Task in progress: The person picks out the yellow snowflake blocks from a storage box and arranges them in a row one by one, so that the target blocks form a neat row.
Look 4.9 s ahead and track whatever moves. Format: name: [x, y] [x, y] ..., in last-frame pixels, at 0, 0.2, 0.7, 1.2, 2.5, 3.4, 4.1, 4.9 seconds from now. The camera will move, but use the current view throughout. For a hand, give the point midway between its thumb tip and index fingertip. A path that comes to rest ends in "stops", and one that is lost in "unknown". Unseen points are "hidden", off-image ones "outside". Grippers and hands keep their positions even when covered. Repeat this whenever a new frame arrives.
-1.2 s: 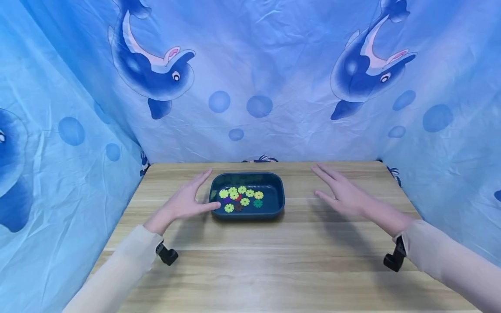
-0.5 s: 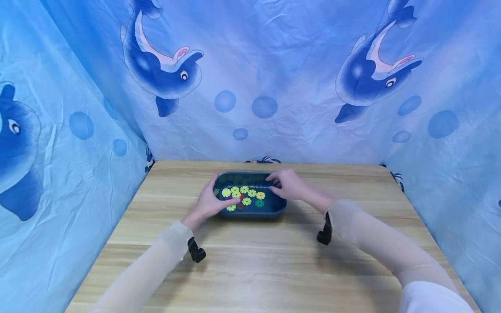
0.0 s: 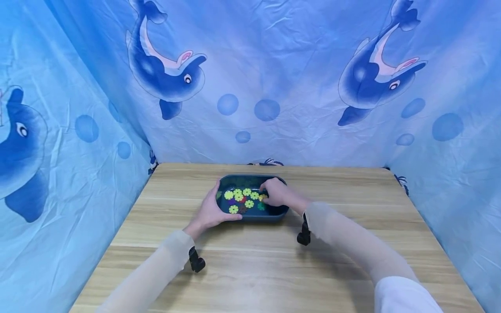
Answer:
yellow snowflake block: [263, 197] [263, 198] [262, 196] [275, 180] [300, 190] [292, 199] stops
right hand: [255, 196] [255, 199] [255, 198] [267, 182] [294, 191] [290, 197] [267, 177] [250, 190]

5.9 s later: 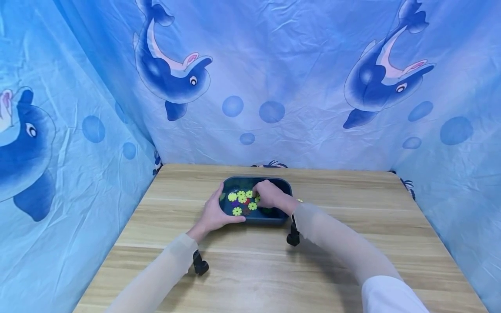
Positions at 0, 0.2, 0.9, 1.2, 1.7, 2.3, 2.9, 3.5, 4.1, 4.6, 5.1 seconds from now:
yellow snowflake block: [258, 199] [257, 198] [274, 179] [286, 175] [303, 179] [310, 187] [309, 197] [307, 201] stops
right hand: [250, 203] [249, 202] [265, 180] [279, 177] [296, 181] [303, 188] [303, 199] [303, 205] [303, 205] [300, 191] [287, 180]

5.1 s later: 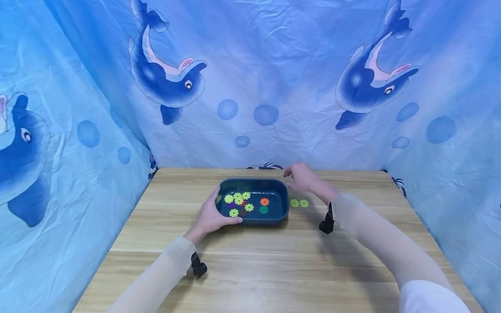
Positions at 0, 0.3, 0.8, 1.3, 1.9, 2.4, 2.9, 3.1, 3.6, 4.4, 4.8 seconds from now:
yellow snowflake block: [249, 207] [249, 207] [249, 207] [249, 207] [249, 207] [248, 207] [249, 207] [253, 201] [269, 179] [292, 175] [302, 178]
right hand: [282, 181] [270, 179] [256, 183] [244, 192] [240, 206] [238, 212] [240, 212] [245, 205] [262, 182] [286, 178] [296, 181]

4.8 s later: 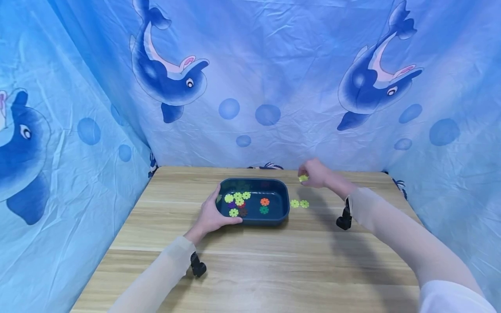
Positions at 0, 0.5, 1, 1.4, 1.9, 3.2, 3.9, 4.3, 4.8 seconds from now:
yellow snowflake block: [303, 178] [311, 185] [316, 192] [316, 200] stops
right hand: [297, 181] [305, 187] [311, 194] [312, 203] [310, 206] [304, 191] [280, 181] [263, 183] [246, 188]

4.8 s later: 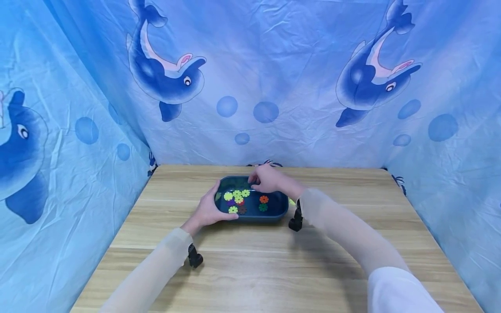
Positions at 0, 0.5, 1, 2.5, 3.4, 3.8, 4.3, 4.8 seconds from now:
yellow snowflake block: [233, 210] [233, 210] [233, 210] [231, 209] [247, 188] [261, 181] [284, 178] [301, 178]
right hand: [245, 186] [236, 193] [224, 204] [223, 212] [239, 192] [253, 185] [278, 181] [297, 180]

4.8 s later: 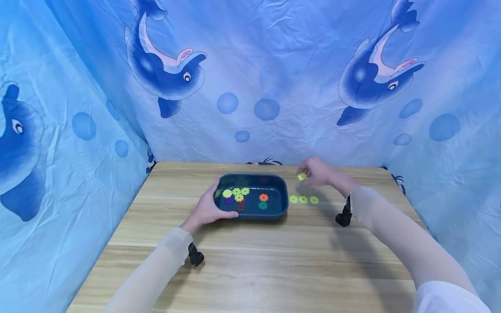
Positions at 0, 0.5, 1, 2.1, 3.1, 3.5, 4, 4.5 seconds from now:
yellow snowflake block: [301, 177] [317, 180] [325, 187] [323, 199] stops
right hand: [298, 179] [313, 182] [320, 190] [320, 202] [319, 203] [314, 194] [304, 184] [287, 178]

